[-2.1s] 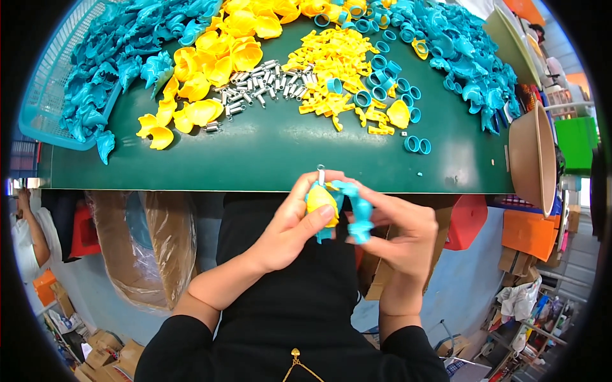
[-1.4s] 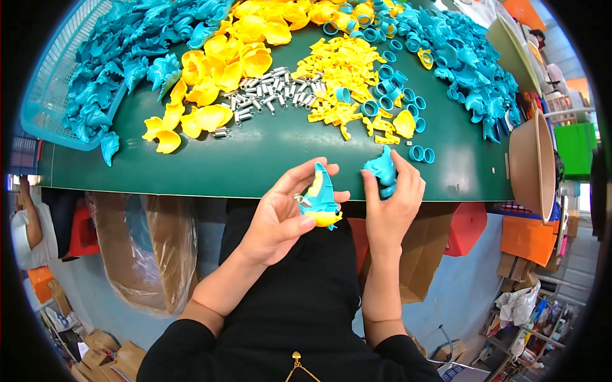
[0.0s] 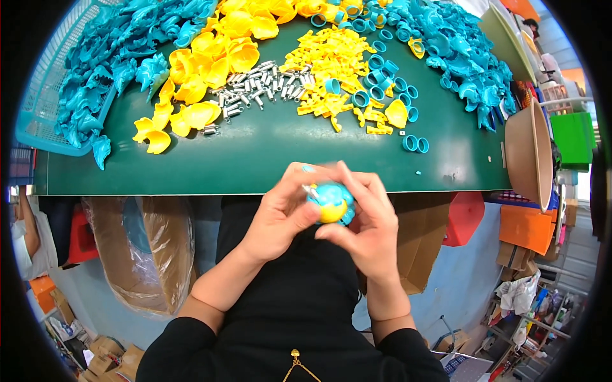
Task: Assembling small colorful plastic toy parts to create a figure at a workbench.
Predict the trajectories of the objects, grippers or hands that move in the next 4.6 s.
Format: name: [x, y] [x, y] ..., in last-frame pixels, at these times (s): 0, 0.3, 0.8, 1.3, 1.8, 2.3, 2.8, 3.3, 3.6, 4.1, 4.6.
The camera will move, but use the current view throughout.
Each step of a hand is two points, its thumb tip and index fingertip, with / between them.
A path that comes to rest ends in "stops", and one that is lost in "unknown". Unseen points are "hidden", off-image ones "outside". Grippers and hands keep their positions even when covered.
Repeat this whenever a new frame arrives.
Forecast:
teal toy half with yellow belly and spring: [326, 202] [324, 196] [332, 168] [336, 166] [442, 138] [453, 177] hidden hidden hidden hidden hidden
teal dinosaur half shell: [343, 206] [341, 209] [332, 179] [337, 174] [438, 143] [450, 180] hidden hidden hidden hidden hidden
heap of teal half shells: [462, 53] [462, 53] [462, 53] [462, 53] [462, 53] [462, 53] [476, 58] [447, 56] [432, 66] [423, 58] [419, 51]
left hand: [318, 210]/[327, 164] [294, 193]/[317, 167] [325, 187]/[327, 158] [336, 180]/[337, 159] [336, 179]/[340, 166] [353, 172]/[358, 159] [444, 40]/[436, 25] [428, 45]/[430, 29] [405, 52]/[420, 37] [326, 102]/[342, 74] [154, 88]/[157, 64]
right hand: [313, 232]/[337, 171] [319, 225]/[346, 190] [339, 192]/[350, 152] [339, 187]/[347, 155] [436, 148]/[449, 130] [448, 182]/[461, 162] [488, 90]/[490, 86] [459, 79]/[463, 78] [447, 90]/[453, 87] [450, 120]/[470, 101] [351, 131]/[373, 91]

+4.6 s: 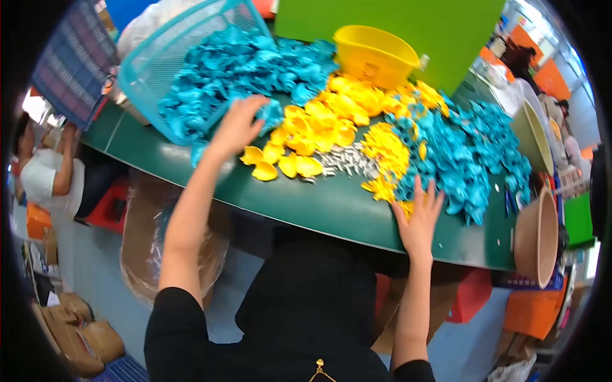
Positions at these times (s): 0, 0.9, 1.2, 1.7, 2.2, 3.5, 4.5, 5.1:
teal dinosaur half shell: [265, 113] [333, 210] [338, 227] [329, 225] [325, 227] [328, 217] [318, 214] [322, 213]
small metal spring: hidden hidden [368, 212] [344, 225] [338, 221] [341, 210] hidden hidden
small yellow spine strip: hidden hidden hidden hidden hidden [338, 220] [331, 232] [331, 234]
left hand: [258, 123]/[267, 104] [324, 231]/[331, 220] [319, 245]/[328, 236] [321, 241]/[319, 238] [316, 239]/[315, 234] [319, 239]/[326, 229] [319, 232]/[323, 225] [318, 233]/[327, 227]
right hand: [396, 205]/[419, 179] [366, 163]/[371, 162] [368, 212]/[370, 207] [347, 231]/[345, 226] [348, 218]/[350, 211] [350, 222]/[351, 216] [332, 209]/[332, 202] [336, 218]/[338, 210]

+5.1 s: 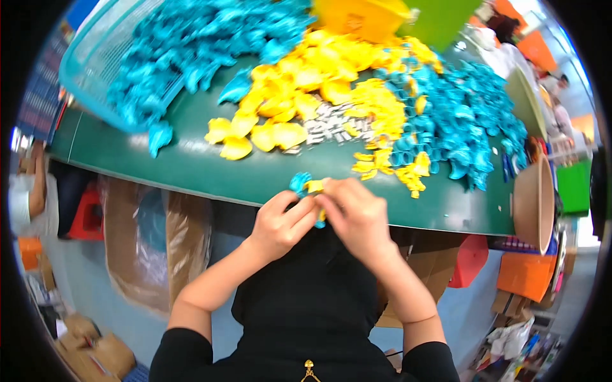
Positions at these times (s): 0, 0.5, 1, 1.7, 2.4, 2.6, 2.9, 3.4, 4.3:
teal dinosaur half shell: [308, 194] [333, 260] [370, 252] [390, 208] [385, 220] [387, 217] [384, 216] [380, 200] [400, 146]
small metal spring: hidden hidden [370, 226] [371, 205] [384, 231] [368, 209] [371, 206] [398, 204] [417, 151]
small yellow spine strip: [321, 216] [351, 261] [382, 240] [387, 196] [386, 214] [379, 213] [366, 213] [378, 202] [407, 144]
yellow belly piece: [316, 186] [328, 244] [355, 245] [385, 226] [388, 226] [389, 226] [392, 224] hidden hidden
teal dinosaur half shell: hidden hidden [448, 98] [438, 193] [396, 223] [399, 236] [388, 234] [378, 207] [396, 152]
left hand: [307, 217]/[316, 209] [318, 215]/[353, 237] [353, 227]/[380, 230] [384, 232]/[387, 178] [384, 241]/[390, 192] [377, 227]/[383, 196] [379, 227]/[384, 198] [378, 214]/[382, 191] [354, 183]/[359, 178]
right hand: [325, 197]/[327, 188] [345, 245]/[341, 234] [452, 101]/[452, 90] [424, 200]/[442, 178] [372, 245]/[396, 204] [370, 254]/[395, 211] [372, 247]/[397, 212] [378, 215]/[382, 190] [389, 159]/[400, 137]

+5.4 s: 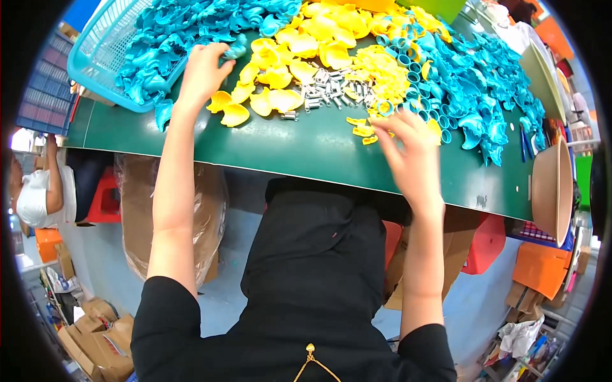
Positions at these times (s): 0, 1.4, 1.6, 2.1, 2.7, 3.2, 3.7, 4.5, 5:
teal dinosaur half shell: [234, 49] [345, 158] [334, 162] [332, 168] [335, 169] [329, 161] [324, 156] [329, 150] [354, 223]
small yellow spine strip: hidden [359, 158] [347, 165] [340, 178] [341, 180] [336, 178] [338, 179] [343, 179] [363, 219]
small metal spring: hidden hidden hidden [358, 148] [353, 167] [352, 171] hidden hidden [362, 198]
yellow belly piece: hidden hidden hidden hidden hidden [343, 60] [338, 151] [341, 148] [337, 206]
left hand: [230, 63]/[226, 51] [338, 182]/[343, 172] [326, 188]/[332, 176] [334, 194]/[327, 169] [336, 194]/[329, 169] [324, 181]/[328, 168] [323, 182]/[327, 170] [330, 180]/[334, 171] [329, 195]/[362, 201]
right hand: [385, 138]/[384, 129] [365, 174]/[368, 168] [357, 121]/[364, 119] [359, 152]/[362, 144] [354, 173]/[356, 166] [351, 65]/[361, 57] [349, 158]/[350, 148] [349, 159]/[354, 148] [434, 151]/[435, 139]

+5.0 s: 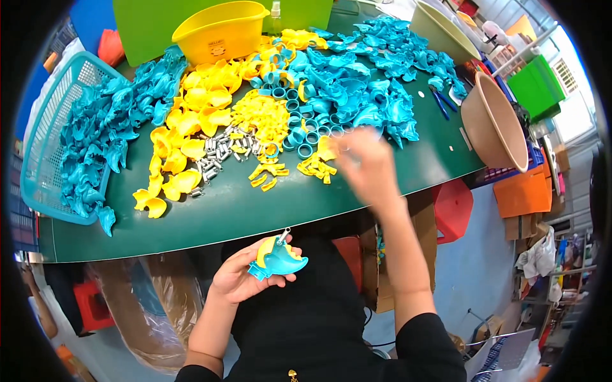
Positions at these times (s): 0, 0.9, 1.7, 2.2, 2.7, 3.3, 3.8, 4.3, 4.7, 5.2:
teal dinosaur half shell: [280, 262] [306, 254] [300, 250] [294, 218] [287, 216] [295, 204] [300, 209] [366, 128] [364, 135] hidden
small yellow spine strip: [293, 253] [311, 237] [298, 233] [295, 212] [276, 211] [282, 210] [299, 211] [371, 124] hidden hidden
small metal spring: [284, 235] [293, 229] [278, 234] [291, 232] [272, 220] [302, 204] [320, 205] [382, 128] hidden hidden
yellow belly piece: [265, 251] [290, 254] [286, 257] [298, 239] [301, 229] [314, 207] hidden hidden hidden hidden
teal dinosaur half shell: hidden [369, 173] [353, 180] [313, 218] [297, 217] [299, 215] [301, 217] [363, 135] [363, 140] hidden
left hand: [251, 245]/[288, 237] [276, 240]/[303, 231] [271, 251]/[309, 215] [303, 249]/[291, 184] [280, 229]/[278, 187] [288, 220]/[285, 198] [305, 223]/[300, 205] [302, 214]/[305, 200] [278, 213]/[279, 203] [133, 162]/[133, 153]
right hand: [332, 164]/[328, 153] [387, 171]/[389, 161] [355, 197]/[356, 167] [307, 239]/[311, 197] [294, 246]/[297, 198] [307, 233]/[313, 194] [306, 222]/[304, 199] [359, 139]/[369, 119] [358, 148]/[371, 127] [318, 193]/[315, 183]

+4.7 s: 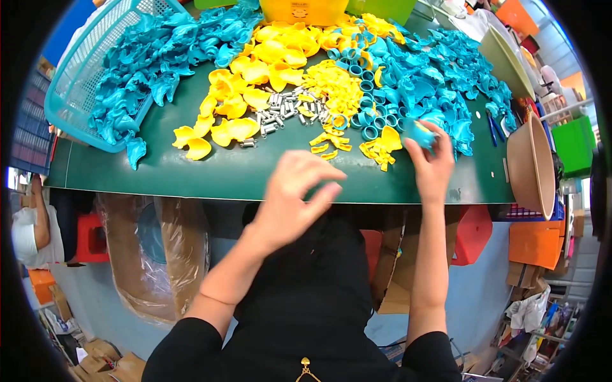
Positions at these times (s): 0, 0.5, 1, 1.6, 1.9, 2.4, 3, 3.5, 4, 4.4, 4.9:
teal dinosaur half shell: hidden hidden hidden [256, 134] [299, 162] [285, 136] [276, 139] stops
teal dinosaur half shell: hidden hidden hidden [257, 149] [300, 171] [268, 143] [309, 182] [309, 181] [300, 182] [299, 185] [300, 190]
small yellow spine strip: hidden hidden hidden [335, 167] [335, 165] [335, 165] [342, 166] [327, 172] [309, 177] [313, 186] [314, 194]
small metal spring: hidden hidden hidden hidden hidden hidden hidden hidden hidden [309, 114] [320, 179]
left hand: [327, 187]/[331, 178] [176, 100]/[178, 90] [170, 82]/[163, 75] [247, 159]/[244, 139] [295, 194]/[300, 181] [261, 127]/[271, 130] [305, 211]/[312, 191] [303, 208]/[306, 195] [294, 210]/[305, 193] [301, 205]/[298, 193] [301, 211]/[299, 197]
right hand: [413, 144]/[429, 127] [369, 177]/[370, 166] [325, 135]/[326, 130] [348, 169]/[346, 163] [344, 173]/[344, 167] [345, 172]/[345, 167] [351, 174]/[351, 169] [339, 177]/[340, 170] [323, 174]/[321, 166] [315, 117]/[313, 111] [325, 174]/[323, 173]

